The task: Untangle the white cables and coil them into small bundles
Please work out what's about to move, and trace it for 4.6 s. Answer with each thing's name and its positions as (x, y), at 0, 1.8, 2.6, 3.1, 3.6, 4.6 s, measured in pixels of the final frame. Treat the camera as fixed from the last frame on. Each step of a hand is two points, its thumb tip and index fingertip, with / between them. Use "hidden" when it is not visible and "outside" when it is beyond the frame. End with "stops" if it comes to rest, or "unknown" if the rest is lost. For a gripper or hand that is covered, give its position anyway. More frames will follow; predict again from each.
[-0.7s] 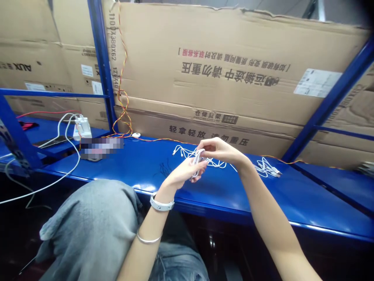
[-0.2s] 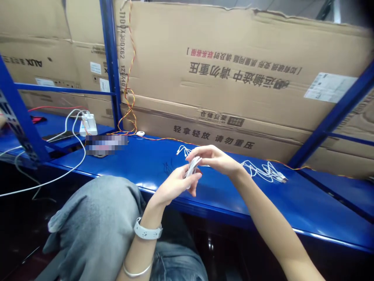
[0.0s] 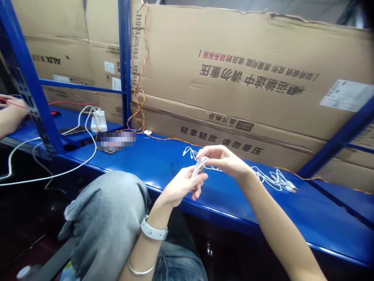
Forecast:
white cable: (199, 167) hidden (177, 159) (188, 166) (178, 157) (182, 159)
black twist tie: hidden (179, 168) (181, 163) (191, 174) (181, 161) hidden
right hand: (204, 163)/(197, 160) (182, 169)/(183, 170) (180, 166)/(187, 157) (185, 166)/(176, 162) (185, 162)/(181, 166) (182, 167)/(184, 173)

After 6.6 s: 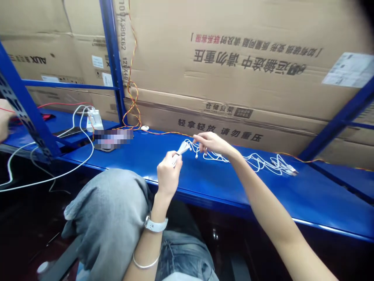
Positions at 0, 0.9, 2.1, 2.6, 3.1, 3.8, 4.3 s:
white cable: (181, 151) (154, 139) (150, 145) stops
white cable: hidden (207, 150) (200, 139) (199, 129) (205, 134) (201, 135) (214, 137)
left hand: (179, 157)/(180, 155) (157, 145)/(151, 143) (199, 133)/(202, 135) (200, 125)/(199, 125) (211, 130)/(207, 133) (205, 126)/(205, 125) (224, 137)/(223, 139)
right hand: (192, 139)/(195, 149) (203, 151)/(202, 152) (201, 139)/(198, 143) (209, 145)/(210, 142) (217, 134)/(216, 131) (222, 150)/(223, 151) (219, 133)/(221, 132)

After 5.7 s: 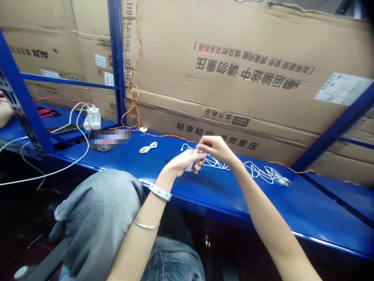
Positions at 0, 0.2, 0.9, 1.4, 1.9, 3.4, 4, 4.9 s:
white cable: (195, 158) (188, 154) (149, 140) (150, 141) (146, 141) (167, 141) (183, 147) (178, 154)
black twist tie: hidden hidden hidden hidden (162, 165) (170, 145) (182, 153) (178, 152)
left hand: (211, 156)/(204, 162) (200, 150)/(196, 161) (152, 140)/(156, 144) (153, 142)/(157, 146) (149, 141)/(153, 145) (168, 140)/(171, 148) (184, 148)/(183, 159) (182, 152)/(181, 163)
right hand: (197, 146)/(201, 150) (188, 142)/(193, 146) (178, 158)/(167, 158) (179, 162)/(176, 163) (164, 168)/(163, 167) (172, 146)/(172, 147) (185, 158)/(184, 158) (179, 148)/(178, 152)

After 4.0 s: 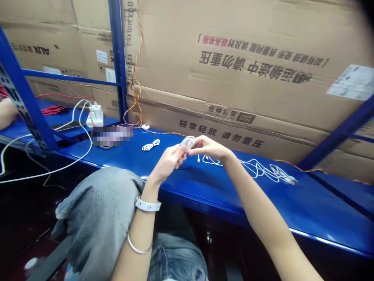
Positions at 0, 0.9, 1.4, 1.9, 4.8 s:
white cable: (186, 144) (181, 151) (182, 156) (166, 147) (140, 140)
black twist tie: (185, 151) (181, 149) (183, 154) (166, 146) hidden
left hand: (188, 145)/(186, 156) (185, 150)/(184, 160) (185, 147)/(186, 153) (168, 141)/(176, 143) (205, 146)/(200, 146)
right hand: (189, 155)/(187, 156) (182, 146)/(181, 149) (185, 146)/(183, 150) (178, 151)/(180, 155) (218, 132)/(212, 132)

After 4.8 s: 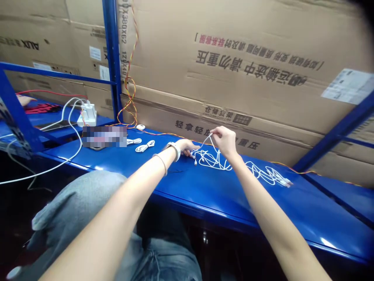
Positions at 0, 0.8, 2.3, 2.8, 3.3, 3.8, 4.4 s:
white cable: (205, 141) (194, 135) (208, 145) (202, 140) (205, 139) (212, 144) (203, 142)
left hand: (201, 147)/(196, 148) (197, 126)/(200, 131) (222, 142)/(222, 144) (212, 138)/(209, 140) (215, 138)/(211, 141) (226, 147)/(224, 148) (219, 138)/(212, 149)
right hand: (214, 133)/(209, 134) (216, 138)/(212, 134) (212, 143)/(209, 144) (225, 155)/(225, 157) (219, 148)/(218, 147) (219, 140)/(219, 140) (208, 130)/(211, 137)

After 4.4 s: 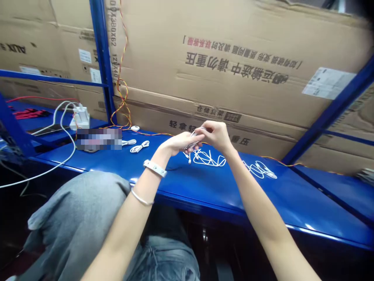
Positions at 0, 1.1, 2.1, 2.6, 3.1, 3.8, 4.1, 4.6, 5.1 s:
white cable: (193, 140) (152, 148) (163, 146) (170, 148) (171, 146) (165, 143) (169, 145) (172, 146) (178, 156)
black twist tie: hidden (169, 162) (171, 147) (174, 143) (173, 151) (165, 149) (168, 149) hidden hidden
left hand: (207, 135)/(202, 146) (160, 143)/(159, 151) (169, 147)/(170, 151) (174, 150)/(175, 158) (175, 150)/(175, 156) (163, 148)/(164, 155) (168, 150)/(170, 156) (169, 152)/(171, 156) (182, 158)/(181, 165)
right hand: (198, 128)/(201, 135) (168, 162)/(169, 162) (172, 147)/(177, 143) (176, 140)/(176, 138) (177, 149)/(175, 153) (167, 152)/(168, 156) (173, 148)/(172, 156) (169, 148)/(174, 156) (175, 152)/(179, 154)

